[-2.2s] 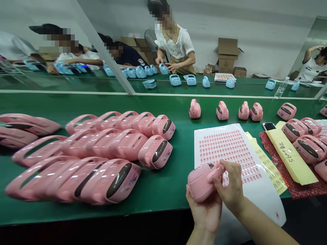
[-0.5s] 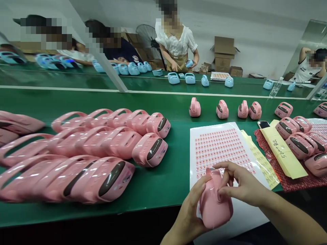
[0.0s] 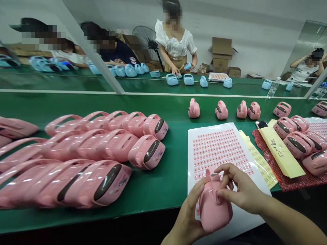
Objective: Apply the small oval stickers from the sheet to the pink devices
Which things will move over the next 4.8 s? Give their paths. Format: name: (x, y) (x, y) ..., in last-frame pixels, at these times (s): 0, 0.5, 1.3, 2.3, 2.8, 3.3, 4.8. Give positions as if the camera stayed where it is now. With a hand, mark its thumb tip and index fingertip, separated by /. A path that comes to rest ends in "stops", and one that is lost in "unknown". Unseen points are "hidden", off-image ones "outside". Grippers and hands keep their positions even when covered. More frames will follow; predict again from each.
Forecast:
pink device with handle: (215, 203) (213, 202) (211, 167) (183, 103) (187, 108) stops
pink device with handle: (194, 109) (194, 109) (194, 109) (194, 109) (199, 108) (197, 105) (212, 163)
left hand: (213, 224)/(205, 186) (212, 225)/(201, 186) (189, 217)/(189, 157) (178, 105)/(173, 99) (198, 105)/(195, 106) (197, 104)/(196, 105) (210, 153)/(204, 147)
right hand: (220, 195)/(213, 177) (225, 196)/(211, 177) (208, 184)/(211, 160) (234, 155)/(235, 144) (254, 147)/(253, 149) (256, 143)/(255, 146) (219, 161)/(222, 165)

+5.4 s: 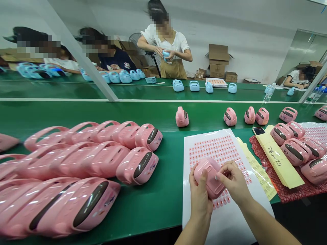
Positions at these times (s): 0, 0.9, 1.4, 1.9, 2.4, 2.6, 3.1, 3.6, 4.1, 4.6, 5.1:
pink device with handle: (209, 177) (188, 195) (179, 194) (168, 203) (172, 204) (182, 202) (189, 196) (190, 196) (192, 197) stops
small oval sticker: hidden hidden hidden hidden (209, 202) (213, 192) (207, 191) (206, 195) (204, 197) stops
left hand: (204, 167)/(199, 165) (177, 200)/(178, 180) (156, 203)/(170, 182) (141, 215)/(151, 194) (145, 216)/(162, 190) (160, 211)/(178, 183) (171, 201)/(185, 182) (172, 199)/(186, 181) (176, 197)/(188, 181) (179, 197)/(191, 182) (181, 197)/(193, 183)
right hand: (217, 174)/(218, 177) (235, 207)/(228, 190) (196, 240)/(187, 233) (200, 232)/(191, 215) (209, 203)/(211, 190) (214, 193)/(219, 183) (210, 191)/(217, 177) (205, 196)/(212, 184) (206, 197)/(210, 181) (203, 198)/(208, 181) (203, 197)/(209, 178)

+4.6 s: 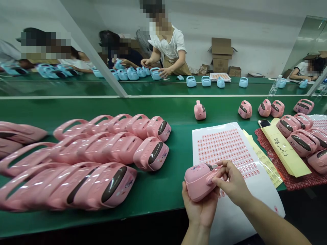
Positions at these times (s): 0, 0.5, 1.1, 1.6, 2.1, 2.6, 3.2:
pink device with handle: (202, 181) (203, 182) (203, 183) (174, 203) (164, 243) (180, 225) (214, 208)
left hand: (189, 181)/(199, 168) (191, 181)/(201, 169) (192, 180)/(202, 169) (151, 211)/(171, 186) (161, 221)/(171, 206) (140, 244)/(148, 209) (177, 202)/(183, 182)
right hand: (211, 181)/(215, 166) (212, 181)/(216, 165) (218, 172)/(217, 159) (213, 194)/(212, 175) (210, 212)/(200, 203) (215, 187)/(219, 171) (219, 200)/(217, 176)

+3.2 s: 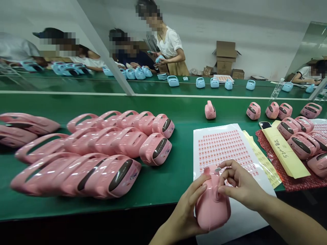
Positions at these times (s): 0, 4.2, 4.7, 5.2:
pink device with handle: (213, 202) (240, 106) stops
pink device with handle: (253, 111) hidden (216, 165) (217, 161)
right hand: (218, 194)/(217, 172) (243, 157)/(248, 153) (259, 151)/(261, 153) (258, 145)/(260, 152)

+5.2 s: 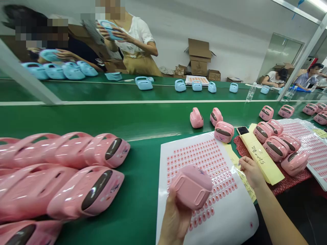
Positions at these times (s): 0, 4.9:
right hand: (238, 160)/(240, 165) (208, 236)/(200, 206)

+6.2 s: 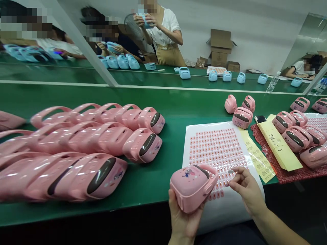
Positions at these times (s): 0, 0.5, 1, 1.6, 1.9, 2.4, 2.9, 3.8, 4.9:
pink device with handle: (192, 186) (201, 185) (201, 185) (201, 186) (199, 187) (181, 186) (190, 193) (209, 206) (213, 188)
small oval sticker: (227, 184) (216, 184) (215, 184) (211, 183) (209, 184) hidden hidden hidden hidden
left hand: (171, 189)/(180, 173) (185, 185)/(198, 173) (187, 185)/(197, 174) (185, 184)/(200, 172) (185, 186)/(198, 169) (161, 192)/(172, 171) unknown
right hand: (226, 182)/(228, 174) (216, 182)/(222, 171) (217, 181)/(221, 174) (225, 179)/(224, 164) (218, 187)/(213, 180) (227, 191)/(223, 176) (228, 182)/(230, 164) (218, 192)/(206, 171) (213, 177)/(216, 152)

